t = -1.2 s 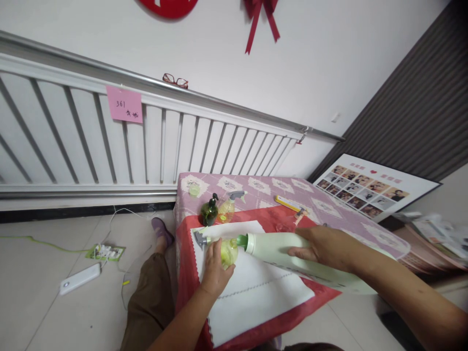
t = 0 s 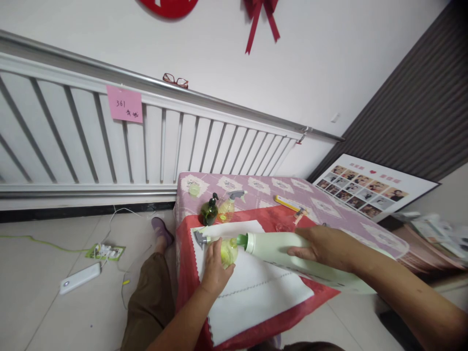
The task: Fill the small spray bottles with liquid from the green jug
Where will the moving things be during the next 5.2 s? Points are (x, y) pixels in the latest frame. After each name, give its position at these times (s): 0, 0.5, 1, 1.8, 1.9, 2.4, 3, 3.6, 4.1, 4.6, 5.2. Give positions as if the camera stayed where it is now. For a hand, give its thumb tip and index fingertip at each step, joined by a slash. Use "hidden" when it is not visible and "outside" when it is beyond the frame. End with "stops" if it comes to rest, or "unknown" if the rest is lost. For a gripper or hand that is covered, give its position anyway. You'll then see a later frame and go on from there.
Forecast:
pale green detergent jug: (309, 263) (309, 263) (309, 263) (309, 264) (309, 264) (308, 255) (277, 237) stops
grey trigger spray head with tube: (200, 238) (200, 238) (200, 238) (200, 238) (200, 238) (200, 238) (200, 238) (200, 238) (202, 240) (204, 240) (219, 245)
left hand: (229, 264)/(221, 239) (230, 264)/(220, 239) (230, 264)/(221, 239) (229, 264)/(220, 239) (229, 264)/(220, 239) (229, 263)/(218, 239) (228, 265)/(215, 241) (217, 254)/(212, 241) (202, 244)/(203, 232) (204, 244)/(204, 240) unknown
right hand: (289, 247)/(302, 249) (289, 247)/(302, 250) (289, 247)/(301, 249) (289, 248)/(301, 250) (289, 249)/(301, 251) (304, 231)/(309, 241) (290, 242)/(288, 251) (280, 247)/(282, 248) stops

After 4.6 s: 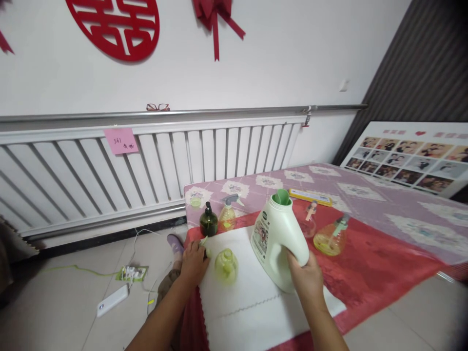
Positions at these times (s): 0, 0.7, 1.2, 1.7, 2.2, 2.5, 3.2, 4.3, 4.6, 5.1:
grey trigger spray head with tube: (205, 253) (211, 257) (219, 264) (237, 276) (253, 293) (300, 289) (281, 246) (225, 234) (225, 234) (226, 239)
right hand: (286, 249)/(292, 251) (286, 249)/(291, 250) (287, 248)/(292, 249) (276, 288)/(277, 284) (257, 296)/(252, 292) (293, 288)/(292, 288) (277, 253)/(286, 254) (229, 237)/(230, 240) (229, 237)/(229, 239) (229, 244)/(230, 246)

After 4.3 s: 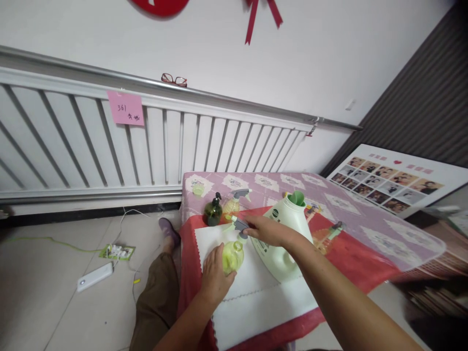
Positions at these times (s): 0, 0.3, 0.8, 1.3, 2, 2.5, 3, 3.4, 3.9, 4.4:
grey trigger spray head with tube: (241, 227) (241, 228) (240, 232) (239, 236) (236, 236) (239, 238) (237, 239) (237, 238) (239, 238) (241, 238)
left hand: (233, 272)/(224, 245) (230, 272)/(222, 245) (229, 271)/(222, 244) (229, 271)/(222, 244) (228, 271)/(221, 244) (228, 271)/(221, 247) (227, 271)/(220, 247) (231, 268)/(222, 245) (235, 250)/(232, 240) (235, 250)/(233, 242)
right hand: (245, 231)/(244, 234) (245, 231)/(243, 233) (243, 237)/(243, 239) (242, 243)/(242, 245) (240, 245)/(239, 244) (243, 244)/(240, 245) (243, 244)/(239, 245) (242, 244)/(239, 244) (241, 245)/(237, 238) (245, 251)/(244, 247)

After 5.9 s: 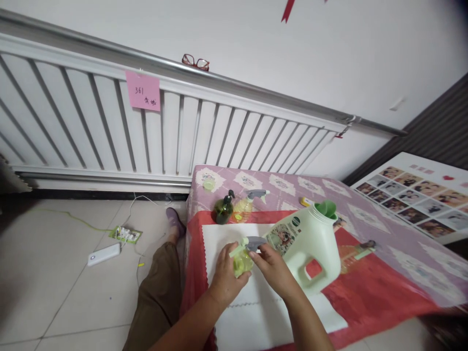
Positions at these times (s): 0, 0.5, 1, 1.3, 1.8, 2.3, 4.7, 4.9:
left hand: (244, 273)/(238, 246) (243, 273)/(237, 244) (242, 273)/(238, 248) (241, 273)/(236, 247) (241, 273)/(237, 244) (241, 274)/(239, 248) (251, 255)/(246, 244) (250, 254)/(249, 244)
right hand: (249, 250)/(248, 251) (247, 253)/(243, 246) (246, 253)/(243, 250) (246, 253)/(245, 253) (249, 253)/(244, 247) (248, 254)/(243, 249) (248, 258)/(249, 249) (252, 258)/(252, 241)

